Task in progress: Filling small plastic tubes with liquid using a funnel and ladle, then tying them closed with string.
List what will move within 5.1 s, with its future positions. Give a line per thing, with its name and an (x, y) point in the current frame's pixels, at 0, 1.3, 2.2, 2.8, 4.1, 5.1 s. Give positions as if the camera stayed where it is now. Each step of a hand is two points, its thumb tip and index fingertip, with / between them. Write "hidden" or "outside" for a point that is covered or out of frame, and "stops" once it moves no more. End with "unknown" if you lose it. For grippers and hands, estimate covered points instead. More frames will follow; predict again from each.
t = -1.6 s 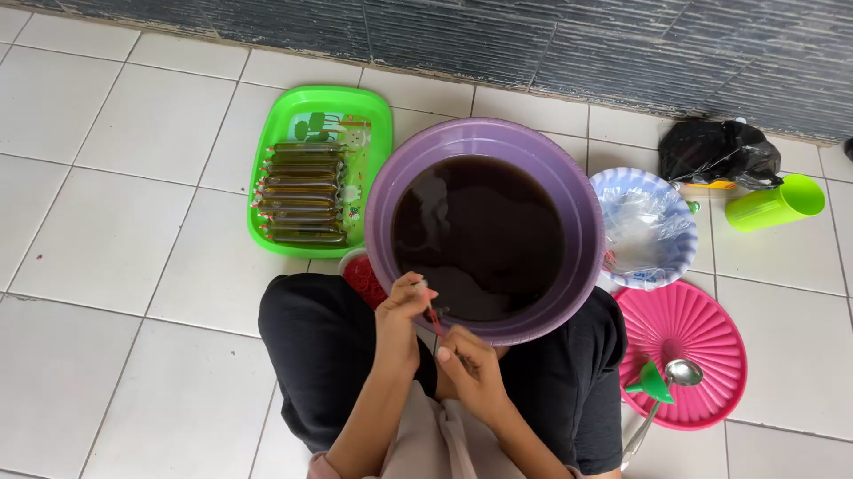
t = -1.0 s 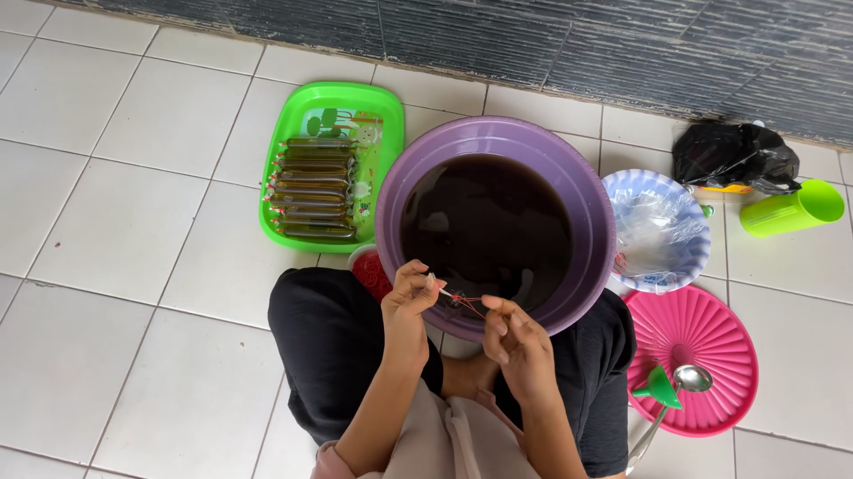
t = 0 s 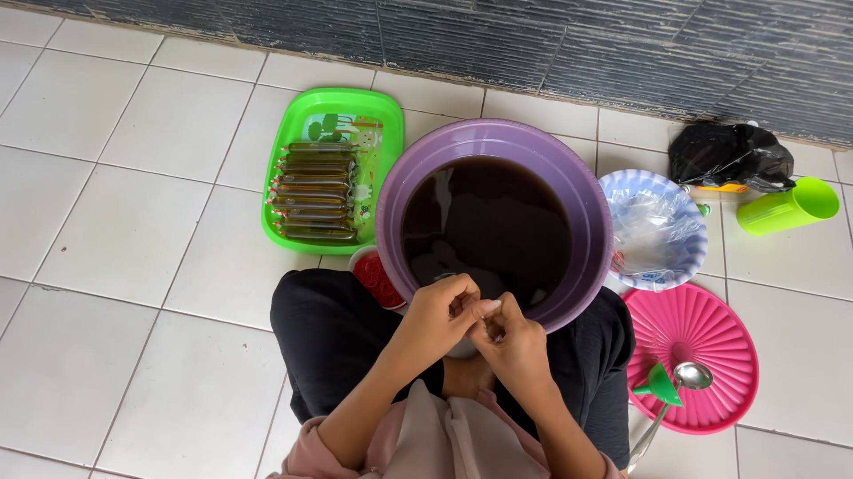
filled plastic tube of brown liquid: hidden (465, 321) (476, 283) (491, 305) (490, 329) hidden
red tying string: hidden hidden (511, 308) hidden (495, 327) hidden
left hand: (494, 304)/(472, 317) (486, 294)/(481, 304) (504, 312)/(514, 321) (482, 296)/(477, 288) (487, 311)/(488, 321) (490, 311)/(506, 328)
right hand: (476, 320)/(494, 327) (492, 317)/(502, 315) (518, 283)/(527, 252) (496, 293)/(525, 284) (511, 343)/(513, 336) (528, 312)/(526, 256)

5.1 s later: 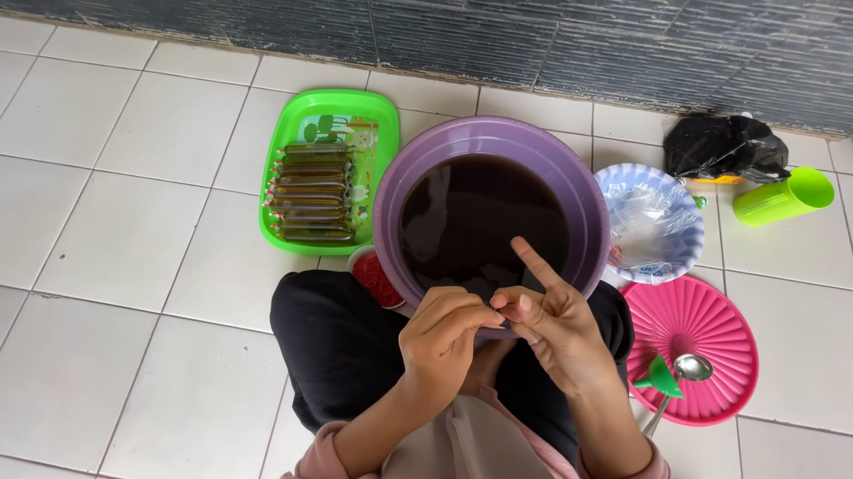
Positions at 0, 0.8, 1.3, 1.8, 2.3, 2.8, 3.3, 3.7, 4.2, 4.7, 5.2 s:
filled plastic tube of brown liquid: hidden (486, 298) (471, 301) (394, 280) (314, 242) (335, 240) (325, 236) (316, 232) stops
red tying string: hidden (484, 297) (468, 294) (342, 263) (274, 237) hidden hidden hidden hidden hidden hidden
left hand: (483, 302)/(499, 318) (475, 303)/(474, 300) (455, 290)/(445, 283) (334, 268)/(327, 264) (274, 243)/(268, 237) (293, 183)/(277, 171) (316, 208)/(297, 192) (398, 245)/(395, 223) (608, 298)/(615, 275) (632, 293)/(625, 272) (652, 274)/(647, 262)
right hand: (521, 302)/(519, 248) (499, 313)/(503, 266) (500, 282)/(489, 265) (431, 294)/(421, 282) (341, 241)/(351, 238) (337, 190)/(356, 169) (322, 207)/(337, 190) (423, 270)/(418, 253) (627, 306)/(628, 298) (621, 254)/(614, 241) (658, 298)/(657, 296)

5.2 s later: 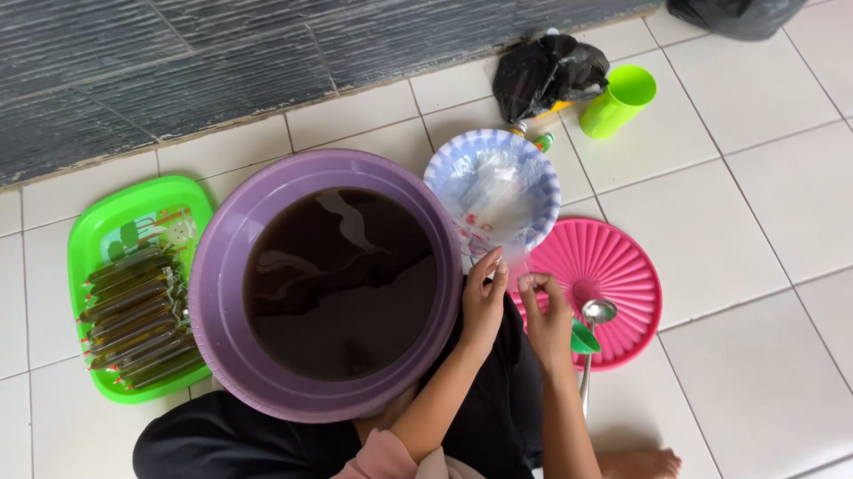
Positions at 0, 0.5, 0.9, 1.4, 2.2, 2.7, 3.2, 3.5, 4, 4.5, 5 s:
clear plastic tube: (514, 266) (554, 329) (525, 346) (342, 411) (279, 455) (288, 458) (295, 460) (302, 463) (405, 406) (479, 366) (417, 413)
green funnel: (581, 339) (573, 331) (581, 309) (420, 360) (377, 380) (387, 362) (391, 357) (368, 375) (406, 411) (512, 420) (537, 436)
metal ladle: (588, 359) (588, 359) (588, 359) (588, 359) (588, 359) (588, 359) (588, 359) (588, 359) (588, 359) (588, 359) (595, 339)
left hand: (503, 265)/(499, 248) (553, 327)/(547, 321) (519, 332)/(510, 310) (349, 413)/(307, 384) (277, 450)/(244, 414) (281, 449)/(264, 406) (287, 444)/(279, 405) (299, 446)/(293, 408) (373, 443)/(348, 378) (482, 432)/(479, 399) (519, 451)/(504, 401)
right hand: (521, 283)/(521, 280) (574, 356)/(595, 336) (578, 337)/(589, 340) (419, 428)/(432, 422) (371, 453)/(383, 440) (386, 429)/(397, 412) (395, 416)/(402, 394) (371, 436)/(375, 430) outside/(401, 475) (602, 358)/(615, 351) (587, 368)/(587, 372)

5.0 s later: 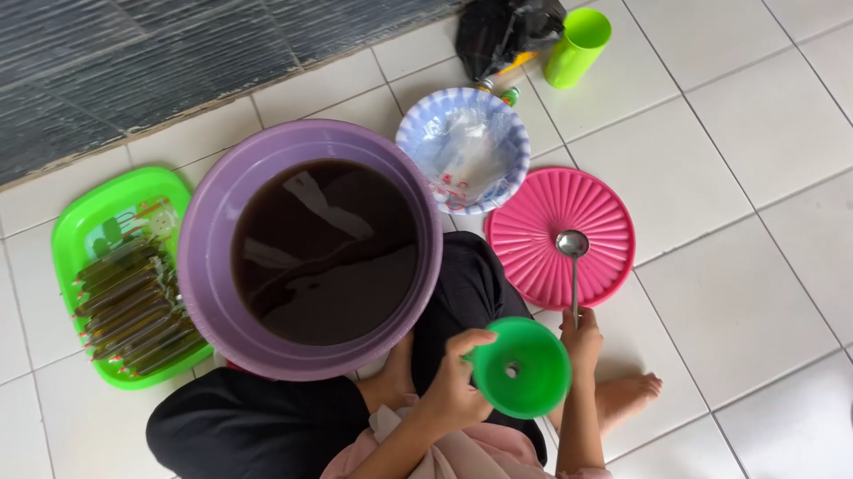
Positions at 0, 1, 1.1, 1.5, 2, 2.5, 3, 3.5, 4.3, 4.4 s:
clear plastic tube: (406, 357) (292, 462) (286, 456) (301, 449) (311, 376) (302, 370) (282, 395) hidden hidden hidden
green funnel: (520, 367) (258, 428) (256, 422) (274, 414) (294, 342) (278, 322) (252, 329) (203, 355) (198, 374) (197, 381)
metal ladle: (574, 283) (336, 233) (328, 256) (318, 307) (322, 315) (282, 348) (293, 276) (372, 268) (363, 296) (364, 293)
left hand: (503, 379)/(484, 336) (283, 451)/(234, 424) (277, 448)/(232, 420) (295, 439)/(251, 408) (313, 362)/(266, 337) (299, 344)/(240, 321) (273, 354)/(208, 336) (222, 376)/(147, 364) (214, 393)/(140, 384) (212, 400)/(139, 391)
right hand: (569, 311)/(570, 315) (365, 243)/(364, 235) (359, 260)/(354, 256) (359, 306)/(339, 301) (371, 313)/(364, 298) (371, 351)/(348, 326) (384, 303)/(369, 269) (402, 280)/(398, 264) (356, 285)/(360, 285) (360, 276)/(357, 286)

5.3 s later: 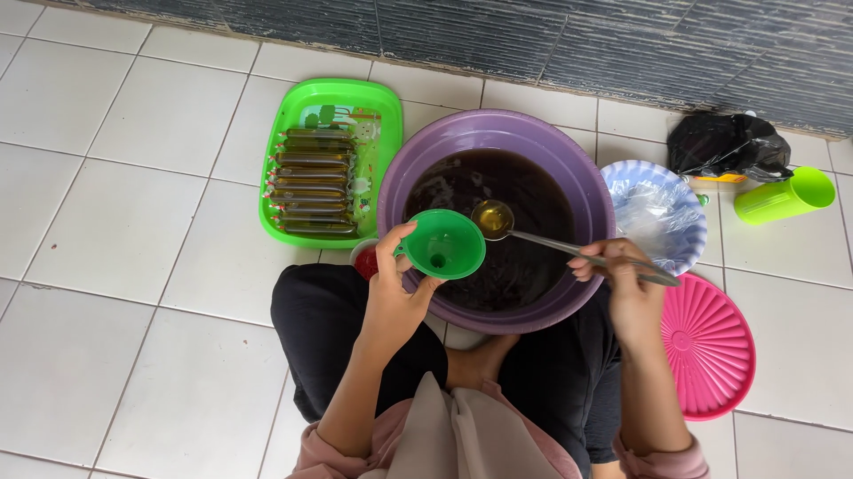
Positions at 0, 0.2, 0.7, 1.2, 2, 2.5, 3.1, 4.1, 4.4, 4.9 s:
clear plastic tube: hidden (445, 283) (479, 281) (475, 280) hidden hidden hidden hidden hidden hidden
green funnel: (444, 245) (449, 237) (491, 244) (489, 235) (444, 264) (439, 261) (458, 265) (442, 261) (440, 265) (424, 261)
metal ladle: (556, 245) (586, 240) (580, 281) (593, 284) (548, 267) (531, 273) (611, 239) (567, 310) (609, 241) (551, 259)
left hand: (445, 274)/(411, 224) (451, 273)/(421, 222) (477, 269)/(462, 225) (472, 261)/(455, 215) (432, 286)/(407, 242) (428, 280)/(407, 236) (436, 295)/(429, 243) (436, 289)/(401, 237) (439, 288)/(368, 227) (425, 279)/(377, 227)
right hand: (609, 248)/(583, 253) (664, 245)/(630, 251) (643, 323)/(619, 323) (614, 353)/(618, 335) (548, 272)/(558, 269) (536, 274)/(545, 272) (638, 247)/(657, 244) (605, 363)/(632, 370) (619, 272)/(624, 281) (551, 260)/(562, 260)

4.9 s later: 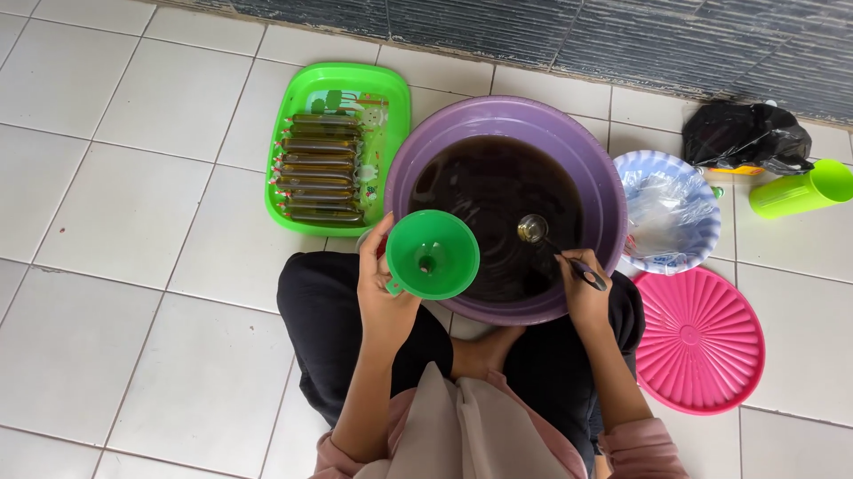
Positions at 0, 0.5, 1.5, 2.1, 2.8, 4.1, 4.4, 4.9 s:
green funnel: (432, 254) (421, 245) (453, 249) (454, 251) (438, 247) (714, 318) (733, 336) (809, 371)
metal ladle: (560, 253) (563, 251) (586, 264) (601, 246) (497, 291) (666, 402) (696, 392) (696, 392)
left hand: (433, 272)/(385, 219) (415, 262)/(389, 224) (448, 274)/(420, 229) (449, 273)/(419, 228) (437, 269)/(416, 235) (683, 316)/(683, 327) (694, 327)/(682, 340) (719, 343)/(754, 344)
right hand: (559, 254)/(570, 254) (570, 253)/(583, 253) (607, 275)/(636, 267) (635, 254)/(662, 255) (507, 322)/(495, 317) (665, 422)/(655, 410) (682, 406)/(683, 399) (843, 420)/(824, 410)

